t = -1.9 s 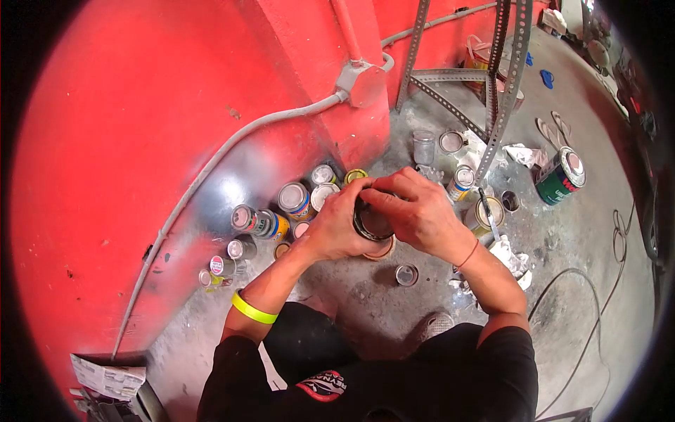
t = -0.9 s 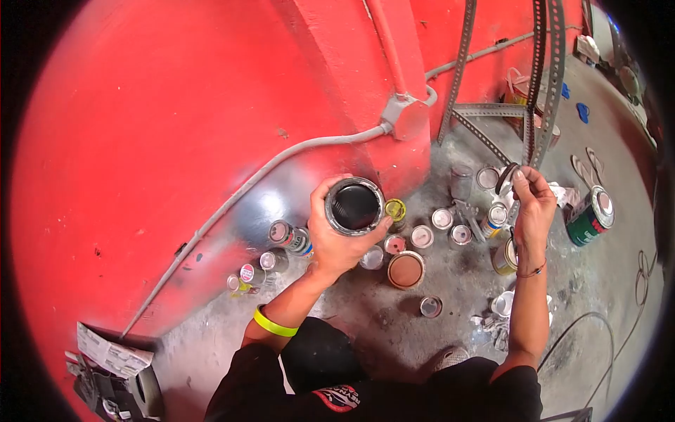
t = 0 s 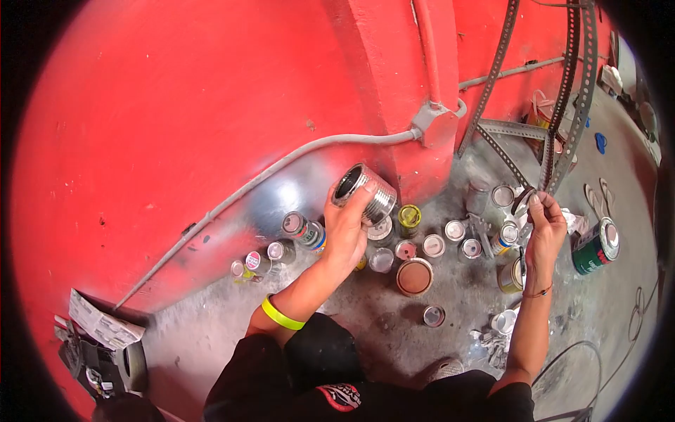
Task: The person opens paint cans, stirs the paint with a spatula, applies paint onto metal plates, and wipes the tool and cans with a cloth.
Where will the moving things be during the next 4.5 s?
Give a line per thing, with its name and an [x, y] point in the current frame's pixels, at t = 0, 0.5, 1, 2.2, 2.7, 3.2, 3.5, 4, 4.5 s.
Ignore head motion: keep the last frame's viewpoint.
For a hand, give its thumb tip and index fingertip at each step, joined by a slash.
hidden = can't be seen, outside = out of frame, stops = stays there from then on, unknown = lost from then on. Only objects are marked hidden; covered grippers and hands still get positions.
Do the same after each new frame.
small ribbed silver can of black paint: [365, 193] [401, 214] [418, 228] [334, 233] [244, 313] [245, 290] [239, 286] stops
small lid with black underside: [524, 203] [517, 202] [516, 208] [335, 232] [243, 311] [243, 289] stops
left hand: [371, 188]/[359, 173] [417, 237]/[398, 195] [434, 254]/[420, 199] [356, 259]/[334, 207] [254, 310]/[237, 314] [254, 295]/[234, 301] [255, 275]/[243, 268] [259, 265]/[254, 266] [263, 267]/[255, 266]
right hand: [535, 196]/[535, 193] [530, 200]/[530, 194] [528, 202]/[527, 197] [457, 232]/[456, 224] [385, 267]/[387, 260] [368, 277]/[367, 267] [370, 281]/[367, 271] [383, 284]/[382, 272] [376, 283]/[373, 272]

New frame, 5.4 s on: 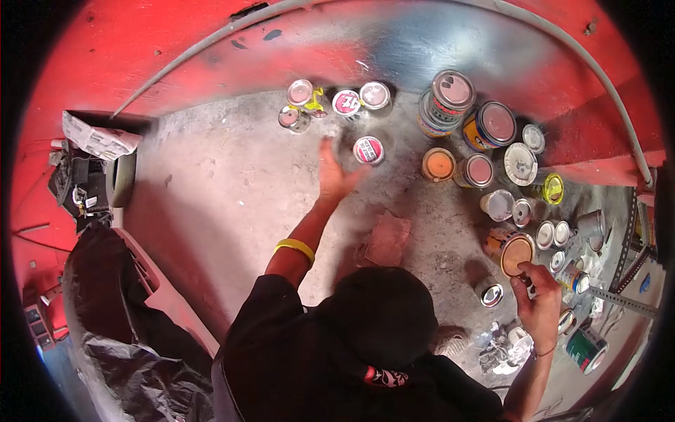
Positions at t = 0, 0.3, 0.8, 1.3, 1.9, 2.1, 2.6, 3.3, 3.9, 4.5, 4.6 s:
small yellow-taped can of cream paint: [303, 95] [303, 94] [300, 94] [410, 185] [458, 267] [457, 269] [450, 218] [466, 260] [339, 140] [313, 119] [315, 118]
small dusty silver lid: [299, 92] [301, 90] [298, 92] [414, 182] [460, 270] [460, 270] [539, 259] [470, 261] [338, 138] [312, 118] [313, 116]
left hand: [360, 162]/[329, 137] [325, 106]/[290, 87] [315, 88]/[286, 96] [413, 213]/[410, 157] [450, 292]/[475, 245] [447, 290]/[478, 245] [458, 246]/[457, 185] [463, 277]/[486, 224] [360, 148]/[335, 131] [334, 118]/[307, 117] [336, 120]/[307, 116]
right hand: [515, 282]/[523, 267] [512, 281]/[519, 266] [513, 283]/[520, 266] [497, 264]/[503, 245] [479, 267]/[477, 247] [480, 268]/[476, 246] [544, 267]/[550, 260] [492, 260]/[494, 252] [524, 242]/[539, 219] [515, 253]/[522, 242] [525, 255]/[532, 245]

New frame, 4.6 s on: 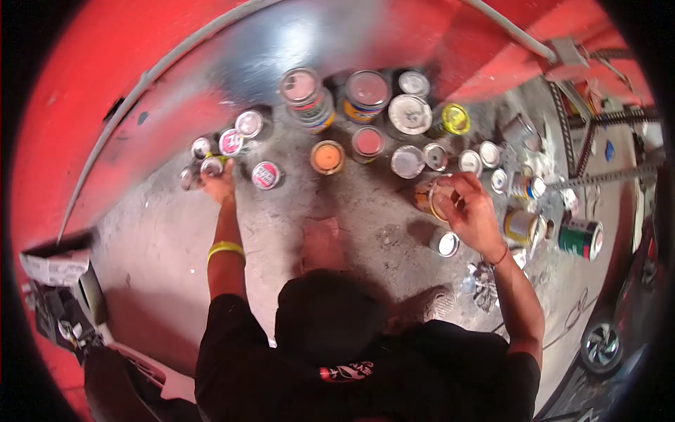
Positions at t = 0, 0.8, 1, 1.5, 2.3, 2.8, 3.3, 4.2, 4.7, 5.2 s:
silver can of dark brown paint: [435, 157] [435, 157] [439, 159] [448, 150] [492, 231] [543, 216] [566, 222] [499, 236] [314, 205] [230, 193]
spotted lid with brown underside: [436, 156] [436, 156] [441, 157] [442, 141] [489, 226] [568, 201] [550, 150] [495, 229] [313, 204] [229, 192]
left hand: [231, 161]/[206, 169] [437, 168]/[453, 151] [428, 168]/[445, 155] [442, 164]/[452, 130] [477, 247]/[515, 218] [584, 249]/[580, 159] [573, 148]/[560, 127] [463, 260]/[489, 227] [321, 225]/[311, 204] [242, 199]/[221, 180]
right hand: [440, 198]/[443, 185] [539, 192]/[538, 189] [553, 217]/[549, 215] [554, 228]/[553, 224] [492, 267]/[499, 212] [530, 241]/[566, 202] [549, 236]/[589, 215] [484, 259]/[521, 222] [490, 211]/[497, 195] [494, 190]/[497, 182]

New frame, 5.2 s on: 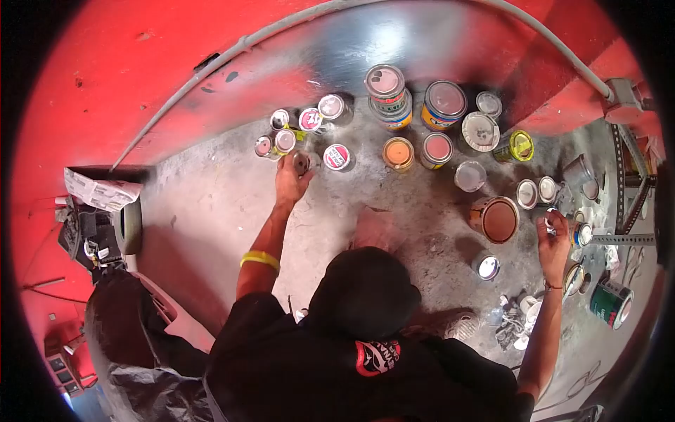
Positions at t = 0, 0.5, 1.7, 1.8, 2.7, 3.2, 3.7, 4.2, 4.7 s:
silver can of dark brown paint: [299, 164] [316, 144] stops
spotted lid with brown underside: [299, 162] [315, 143] stops
silver can with yellow tape label: [334, 110] [334, 110] [426, 206] [454, 235] [577, 284] [564, 272] [548, 277] [539, 246] [543, 256]
lid with white and yellow underside: [330, 107] [330, 107] [413, 200] [450, 233] [548, 176] [533, 197] [511, 166] [491, 134] [500, 145]
left hand: [310, 172]/[294, 150] [310, 148]/[303, 134] [406, 226]/[433, 168] [441, 258]/[480, 221] [539, 116]/[574, 161] [540, 141]/[552, 178] [508, 121]/[527, 155] [470, 93]/[511, 121] [486, 104]/[517, 132]
right hand: [542, 222]/[547, 215] [544, 230]/[549, 224] [452, 261]/[489, 189] [453, 261]/[485, 194] [562, 305]/[624, 298] [555, 289]/[611, 282] [527, 305]/[593, 277] [518, 293]/[573, 235] [521, 293]/[589, 240]

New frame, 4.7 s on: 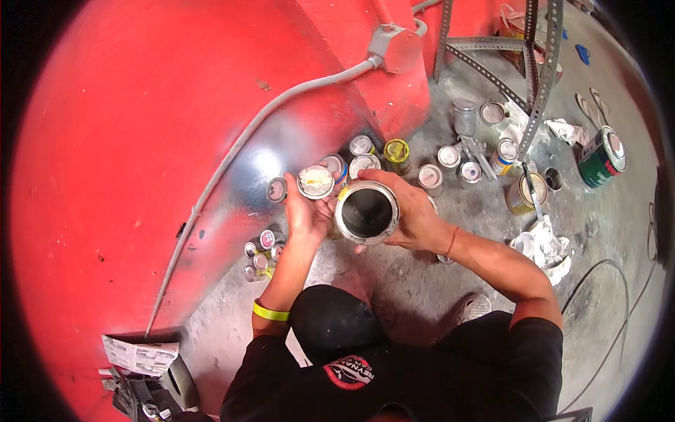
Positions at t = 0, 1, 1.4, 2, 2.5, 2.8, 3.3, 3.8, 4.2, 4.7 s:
silver can with yellow tape label: [366, 212] [479, 196] [463, 219] [449, 219] stops
lid with white and yellow underside: [315, 181] [372, 265] [391, 251] stops
shiny paint-stained metal lid: [447, 252] [447, 252] [447, 252] [447, 252] [446, 249] [445, 249] [475, 245] [469, 245] stops
reddish rectangular metal plate: [351, 283] [351, 283] [351, 283] [351, 283] [353, 275] [353, 272] [364, 258] [342, 255] [351, 188] [423, 293]
black-handled metal spatula: [532, 191] [532, 191] [532, 191] [532, 191] [532, 191] [532, 191] [532, 191] [532, 191] [532, 191] [526, 173]
left hand: [286, 173]/[325, 164] [362, 250]/[377, 258] [392, 246]/[380, 248] [321, 270]/[314, 267] [345, 301]/[331, 296] [341, 293]/[337, 289] [346, 279]/[344, 270] [309, 271]/[310, 264] [301, 182]/[310, 171] [419, 290]/[423, 286]
right hand: [364, 244]/[365, 174] [464, 213]/[487, 186] [452, 233]/[472, 205] [456, 270]/[455, 257] [448, 261]/[447, 256] [450, 259]/[450, 254] [486, 250]/[483, 249] [499, 247]/[498, 251] [537, 200]/[540, 199] [527, 178]/[534, 176]

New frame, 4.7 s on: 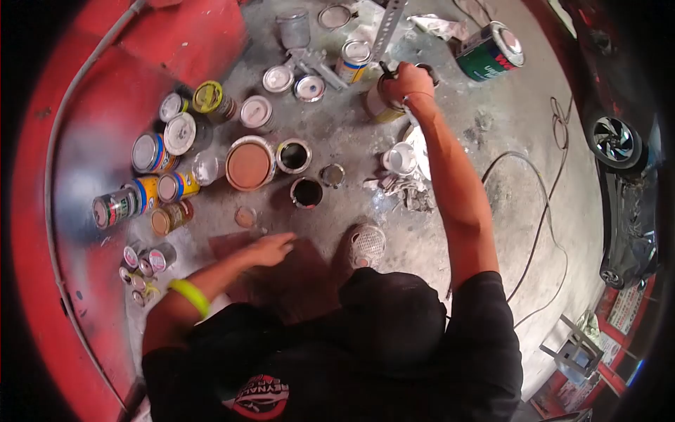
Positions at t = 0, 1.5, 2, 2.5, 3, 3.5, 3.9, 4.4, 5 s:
medium silver can of black paint: [307, 192] [360, 172] [371, 178] [374, 184] [372, 181] [372, 184] [367, 176] [368, 182] [366, 185]
black-handled metal spatula: [388, 74] [442, 183] [394, 185] [404, 206] [392, 201] [387, 207] [382, 197] [388, 203] [379, 205]
left hand: [291, 248]/[294, 239] [356, 187]/[350, 147] [358, 186]/[361, 149] [372, 195]/[366, 156] [370, 194]/[362, 155] [368, 201]/[365, 159] [360, 191]/[357, 150] [363, 197]/[360, 156] [360, 201]/[358, 161]
right hand: [389, 79]/[400, 75] [469, 191]/[468, 181] [408, 215]/[405, 195] [404, 211]/[407, 195] [402, 206]/[402, 192] [390, 212]/[390, 197] [397, 207]/[393, 194] [397, 209]/[396, 196] [398, 217]/[388, 196]

